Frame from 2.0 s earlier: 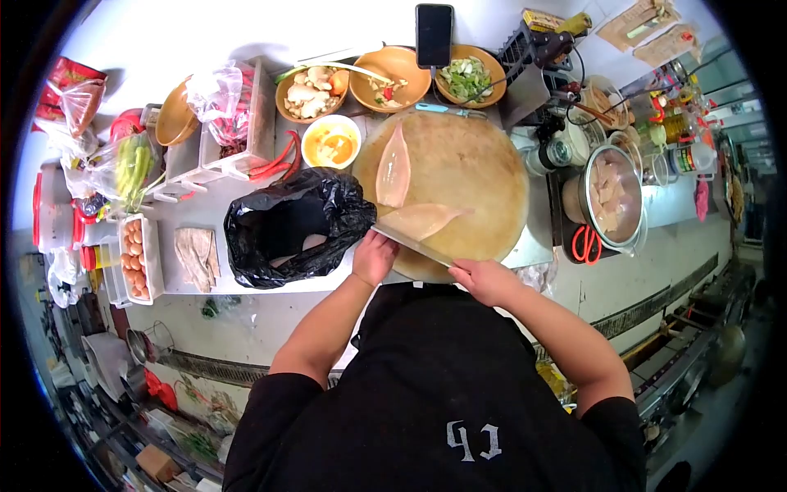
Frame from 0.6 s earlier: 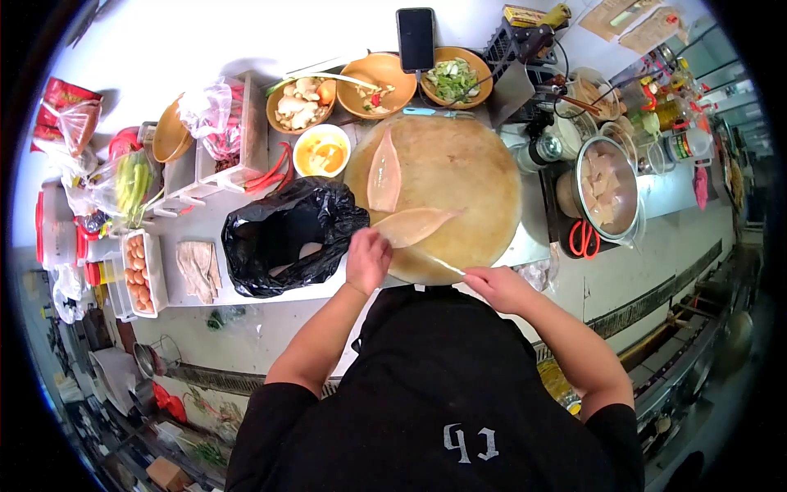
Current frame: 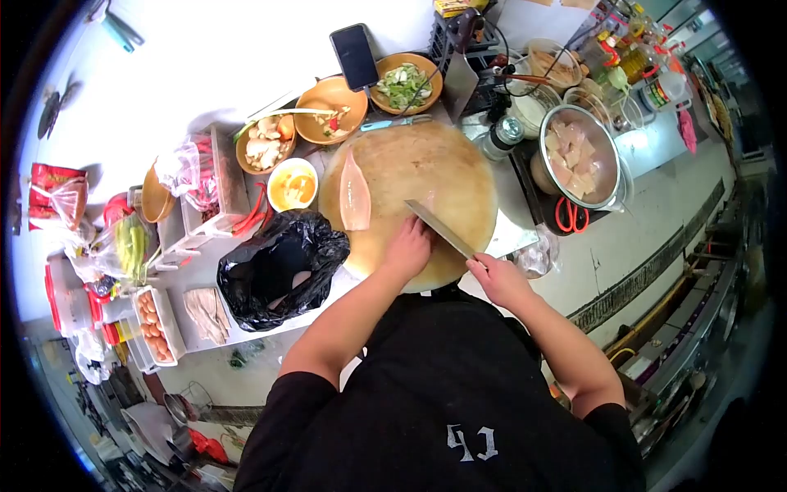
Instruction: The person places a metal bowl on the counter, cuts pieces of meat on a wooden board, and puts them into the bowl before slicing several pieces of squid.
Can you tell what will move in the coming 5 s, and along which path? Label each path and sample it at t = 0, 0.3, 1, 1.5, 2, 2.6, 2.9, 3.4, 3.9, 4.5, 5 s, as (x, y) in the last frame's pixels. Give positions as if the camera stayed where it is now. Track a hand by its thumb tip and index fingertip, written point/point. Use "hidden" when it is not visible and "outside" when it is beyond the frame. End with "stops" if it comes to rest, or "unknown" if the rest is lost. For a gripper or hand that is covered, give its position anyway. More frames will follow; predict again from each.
steel cleaver: (440, 229) (447, 229) (440, 230) (432, 227) (429, 229) (424, 233) (421, 235) (417, 242) (407, 246) (405, 257) (399, 260)
flat pale squid piece: (425, 229) (426, 221) (423, 221) (419, 219) (417, 217) (414, 218) (413, 218) (411, 222) (407, 223) (404, 227) (403, 230)
left hand: (430, 244)/(427, 229) (431, 238)/(429, 222) (429, 239)/(429, 224) (426, 241)/(428, 224) (423, 245)/(425, 227) (420, 246)/(421, 231) (418, 248)/(419, 234) (413, 256)/(415, 242) (404, 262)/(405, 245) (397, 265)/(398, 255) (391, 270)/(394, 261)

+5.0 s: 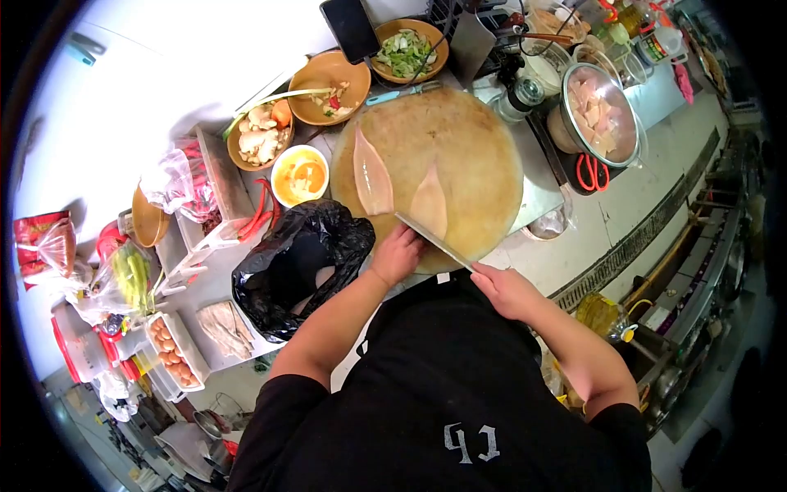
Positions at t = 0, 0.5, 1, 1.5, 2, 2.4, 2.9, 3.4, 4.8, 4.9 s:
steel cleaver: (434, 241) (436, 252) (440, 259) (455, 211) (438, 201) (494, 171) (481, 190) (464, 201) (506, 193) (501, 188)
flat pale squid piece: (428, 207) (427, 211) (427, 212) (433, 196) (431, 194) (450, 216) (459, 201) (453, 195) (456, 206) (457, 206)
left hand: (420, 251)/(422, 241) (415, 255)/(423, 246) (413, 262)/(421, 251) (441, 222)/(436, 199) (440, 232)/(430, 210) (437, 215)/(438, 209) (451, 219)/(451, 200) (449, 223)/(449, 201) (450, 223)/(432, 222) (449, 217)/(434, 209)
right hand: (476, 278)/(472, 268) (477, 288)/(474, 277) (480, 292)/(478, 281) (500, 239)/(501, 229) (484, 222)/(486, 224) (532, 201)/(527, 206) (525, 222)/(518, 226) (505, 233)/(506, 235) (551, 238)/(545, 238) (543, 230)/(538, 232)

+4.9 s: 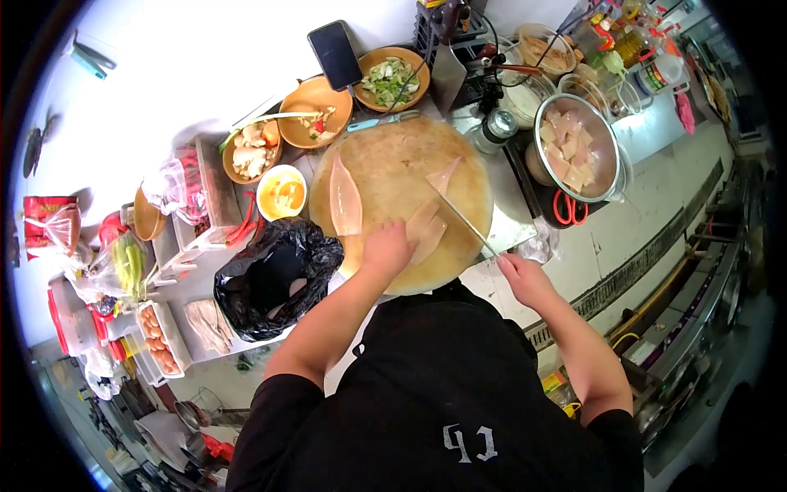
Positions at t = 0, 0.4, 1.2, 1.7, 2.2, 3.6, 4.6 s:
steel cleaver: (464, 219) (455, 241) (424, 249) (460, 206) (479, 238) (510, 203) (447, 237)
flat pale squid piece: (423, 232) (428, 230) (423, 228) (423, 223) (416, 223) (570, 150) (570, 150)
glossy pink squid piece: (344, 198) (344, 198) (344, 198) (344, 198) (344, 198) (342, 192) (417, 228)
left hand: (414, 243)/(401, 234) (426, 248)/(422, 229) (420, 258)/(412, 240) (414, 245)/(405, 213) (443, 240)/(429, 205) (351, 198)/(346, 191) (429, 242)/(427, 233)
right hand: (501, 262)/(500, 264) (488, 270)/(487, 270) (461, 278)/(466, 282) (490, 243)/(498, 239) (514, 257)/(513, 291) (543, 250)/(539, 273) (489, 269)/(491, 265)

